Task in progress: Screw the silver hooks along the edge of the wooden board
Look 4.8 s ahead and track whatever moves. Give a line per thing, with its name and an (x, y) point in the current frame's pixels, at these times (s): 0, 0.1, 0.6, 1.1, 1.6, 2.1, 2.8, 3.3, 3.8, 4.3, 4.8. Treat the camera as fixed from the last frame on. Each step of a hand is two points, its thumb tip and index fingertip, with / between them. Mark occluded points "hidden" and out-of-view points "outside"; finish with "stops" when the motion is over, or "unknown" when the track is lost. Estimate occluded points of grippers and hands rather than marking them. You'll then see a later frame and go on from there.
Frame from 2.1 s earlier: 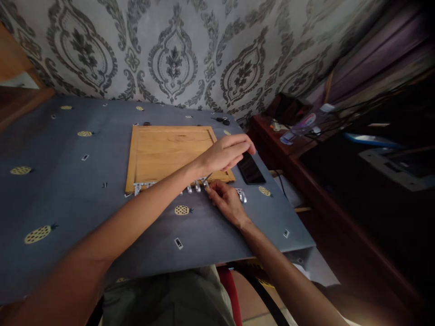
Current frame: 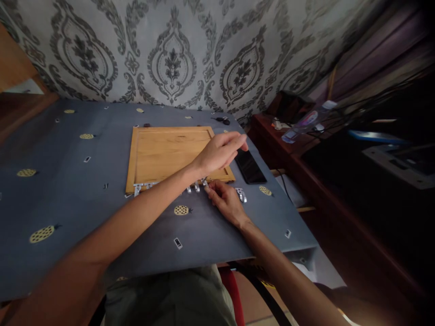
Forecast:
left hand: (246, 133)/(244, 150) (248, 135)/(245, 152) (248, 138)/(241, 153) (246, 135)/(244, 151) (245, 135)/(244, 152) (250, 139)/(244, 158) (254, 143)/(243, 160) (244, 134)/(239, 153) (247, 139)/(242, 155) (258, 152)/(252, 163) (252, 146)/(245, 154)

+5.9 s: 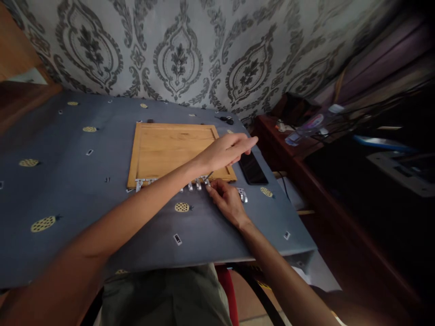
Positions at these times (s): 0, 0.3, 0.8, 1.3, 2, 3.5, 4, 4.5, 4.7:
left hand: (258, 138)/(246, 155) (255, 140)/(249, 153) (256, 132)/(248, 153) (256, 138)/(249, 156) (253, 129)/(247, 149) (254, 133)/(246, 154) (257, 138)/(250, 155) (262, 143)/(251, 158) (251, 135)/(248, 149)

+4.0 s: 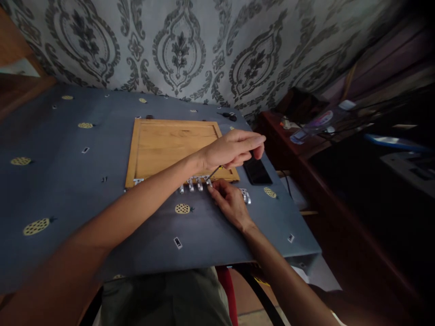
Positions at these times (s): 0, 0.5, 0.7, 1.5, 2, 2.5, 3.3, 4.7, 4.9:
left hand: (265, 137)/(257, 156) (270, 143)/(258, 159) (258, 134)/(255, 149) (263, 133)/(256, 151) (267, 111)/(263, 135) (250, 116)/(246, 138) (244, 128)/(242, 146) (281, 137)/(257, 155) (284, 134)/(258, 153)

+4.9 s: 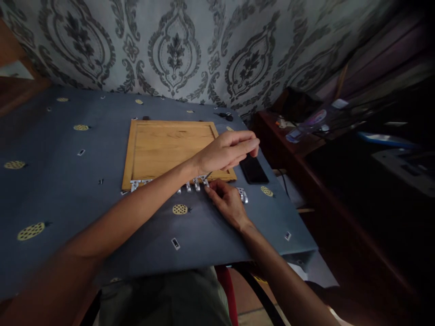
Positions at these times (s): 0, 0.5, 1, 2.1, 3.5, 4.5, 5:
yellow and black screwdriver: (209, 174) (205, 169) (199, 162) (199, 159) (249, 177) (224, 218) (218, 218)
left hand: (278, 133)/(253, 153) (256, 109)/(246, 137) (249, 88)/(234, 124) (236, 91)/(227, 121) (205, 183)/(202, 178) (190, 244)/(186, 247) (179, 237)/(178, 241)
right hand: (206, 187)/(209, 194) (206, 186)/(209, 193) (209, 182)/(212, 194) (214, 181)/(214, 193) (244, 170)/(229, 172) (207, 209)/(202, 211) (205, 211)/(200, 215)

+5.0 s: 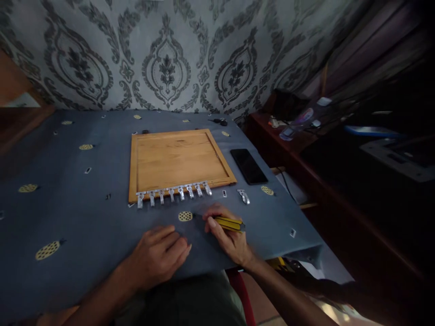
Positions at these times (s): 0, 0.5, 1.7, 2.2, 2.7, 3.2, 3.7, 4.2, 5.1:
yellow and black screwdriver: (223, 222) (206, 241) (191, 235) stops
silver metal hook: (244, 197) (244, 197) (244, 197) (245, 193) (245, 194) (243, 193) (231, 191) (219, 186) (217, 184)
left hand: (188, 243)/(187, 247) (133, 231)/(134, 244) (107, 191)/(109, 194) unknown
right hand: (209, 216)/(205, 220) (193, 242)/(187, 240) (209, 238)/(200, 228) (247, 196)/(248, 201) (251, 196)/(249, 201) (248, 197)/(248, 204) (231, 196)/(235, 202) (217, 191)/(222, 196) (220, 192)/(222, 195)

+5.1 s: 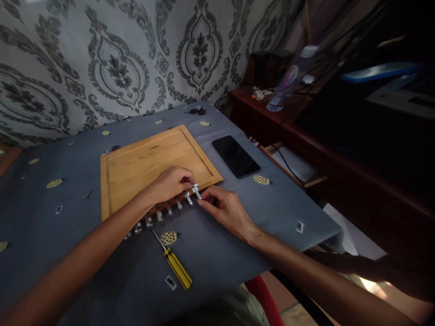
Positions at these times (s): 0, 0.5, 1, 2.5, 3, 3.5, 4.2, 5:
left hand: (190, 186)/(192, 189) (191, 186)/(189, 191) (202, 193)/(191, 194) (200, 196)/(194, 194) stops
right hand: (199, 200)/(202, 203) (199, 200)/(200, 205) (200, 199)/(199, 204) (205, 199)/(201, 202) (206, 200)/(202, 201) (206, 198)/(198, 189) (204, 198)/(195, 194) (206, 199)/(198, 193)

